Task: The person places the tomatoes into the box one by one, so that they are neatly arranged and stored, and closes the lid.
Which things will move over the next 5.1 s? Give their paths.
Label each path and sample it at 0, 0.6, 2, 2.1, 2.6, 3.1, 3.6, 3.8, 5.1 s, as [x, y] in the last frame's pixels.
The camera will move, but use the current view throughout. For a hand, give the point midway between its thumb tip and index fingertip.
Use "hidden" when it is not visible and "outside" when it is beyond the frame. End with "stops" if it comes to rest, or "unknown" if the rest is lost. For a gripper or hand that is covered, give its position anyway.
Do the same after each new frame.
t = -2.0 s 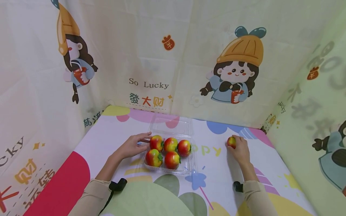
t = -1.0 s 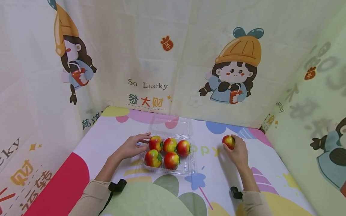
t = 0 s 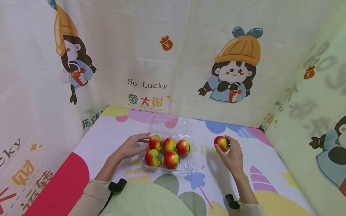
red and yellow tomato: [221, 143] [214, 145] [199, 148] [198, 148] [193, 151] [188, 155] [185, 159] stops
right hand: [222, 143] [214, 144] [199, 147] [198, 148] [192, 150] [186, 154] [183, 159] [183, 161] [193, 140]

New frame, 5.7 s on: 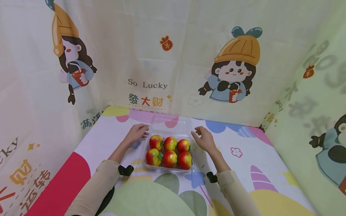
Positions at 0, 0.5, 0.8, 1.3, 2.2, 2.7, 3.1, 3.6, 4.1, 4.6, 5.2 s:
clear plastic hinged box lid: [171, 125] [171, 125] [171, 124] [172, 123] [173, 116] [174, 116] [175, 120] [174, 126] [172, 135] [171, 142] [170, 148]
left hand: [147, 127] [147, 123] [149, 122] [150, 119] [147, 110] [145, 113] [144, 117] [143, 125] [144, 133] [146, 143] [147, 152]
right hand: [193, 132] [192, 131] [192, 131] [193, 129] [198, 120] [201, 121] [203, 126] [203, 134] [201, 143] [199, 152] [194, 160]

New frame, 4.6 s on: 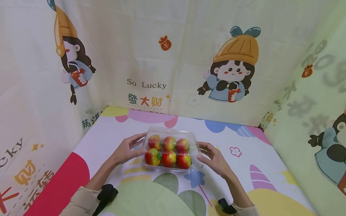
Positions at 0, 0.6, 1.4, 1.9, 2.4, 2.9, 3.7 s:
clear plastic hinged box lid: [170, 142] [169, 148] stops
left hand: [145, 143] [146, 151] [144, 150] [142, 155] [141, 165] stops
right hand: [198, 152] [193, 160] [194, 158] [193, 165] [193, 172] stops

